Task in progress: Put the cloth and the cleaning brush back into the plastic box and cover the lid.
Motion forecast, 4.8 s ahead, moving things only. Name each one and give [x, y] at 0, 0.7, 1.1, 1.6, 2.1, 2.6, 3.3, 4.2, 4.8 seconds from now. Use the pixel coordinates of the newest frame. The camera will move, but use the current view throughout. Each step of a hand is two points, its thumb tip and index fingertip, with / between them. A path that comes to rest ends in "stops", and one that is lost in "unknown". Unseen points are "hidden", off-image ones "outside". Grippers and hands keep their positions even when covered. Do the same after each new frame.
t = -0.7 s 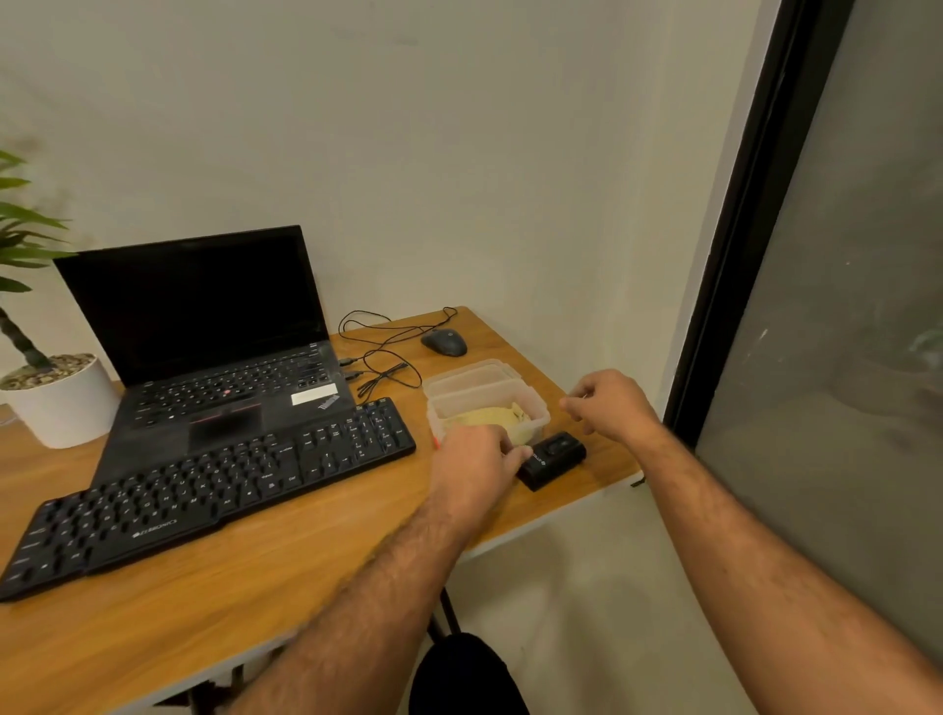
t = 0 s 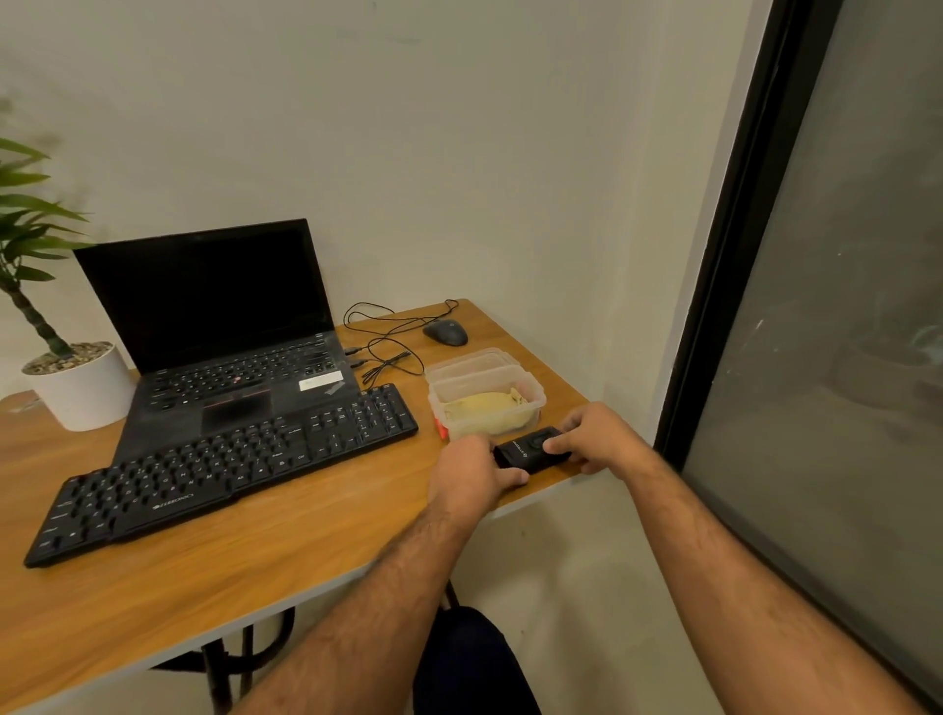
black cleaning brush: [532, 451] [483, 393] [484, 400] [482, 425] stops
clear plastic box with red latches: [488, 408] [488, 408] [488, 408] [488, 408] [488, 408] [488, 408] [488, 408] [488, 408] [492, 442]
clear plastic lid: [471, 367] [471, 367] [471, 367] [471, 367] [471, 367] [474, 372] [471, 350] [489, 413] [489, 415]
left hand: [526, 474]/[493, 462] [475, 409]/[448, 393] [471, 409]/[443, 397] [440, 399]/[431, 396] [435, 384]/[425, 396] [438, 383]/[422, 390] [418, 363]/[417, 354] [430, 425]/[444, 404] [436, 417]/[423, 411]
right hand: [545, 447]/[553, 441] [504, 387]/[505, 375] [507, 382]/[505, 376] [529, 389]/[528, 376] [529, 375]/[534, 377] [507, 356]/[517, 356] [514, 331]/[522, 337] [528, 406]/[529, 388] [540, 410]/[539, 400]

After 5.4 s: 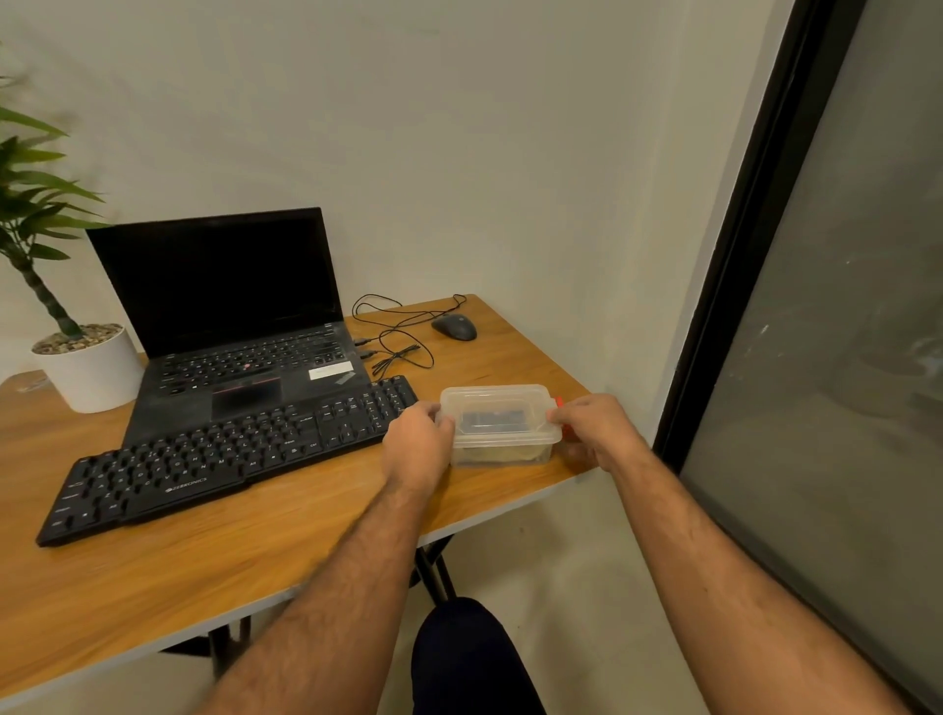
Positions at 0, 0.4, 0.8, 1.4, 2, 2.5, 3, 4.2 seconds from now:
black cleaning brush: [495, 422] [495, 422] [495, 422] [495, 422] [495, 422] [484, 421] [495, 407] [511, 341]
clear plastic box with red latches: [501, 439] [498, 439] [497, 437] [492, 439] [492, 440] [493, 436] [498, 418] [513, 349]
clear plastic lid: [500, 413] [496, 412] [494, 412] [487, 414] [489, 413] [491, 414] [496, 400] [512, 333]
left hand: [441, 409]/[434, 398] [441, 409]/[435, 400] [442, 411]/[433, 402] [446, 410]/[440, 433] [432, 416]/[442, 422] [465, 422]/[451, 421] [483, 416]/[471, 392] [500, 343]/[492, 329]
right hand: [548, 417]/[552, 422] [557, 414]/[554, 425] [552, 406]/[553, 400] [487, 425]/[502, 385] [486, 424]/[505, 387] [495, 416]/[525, 389] [525, 404]/[528, 384] [542, 336]/[543, 327]

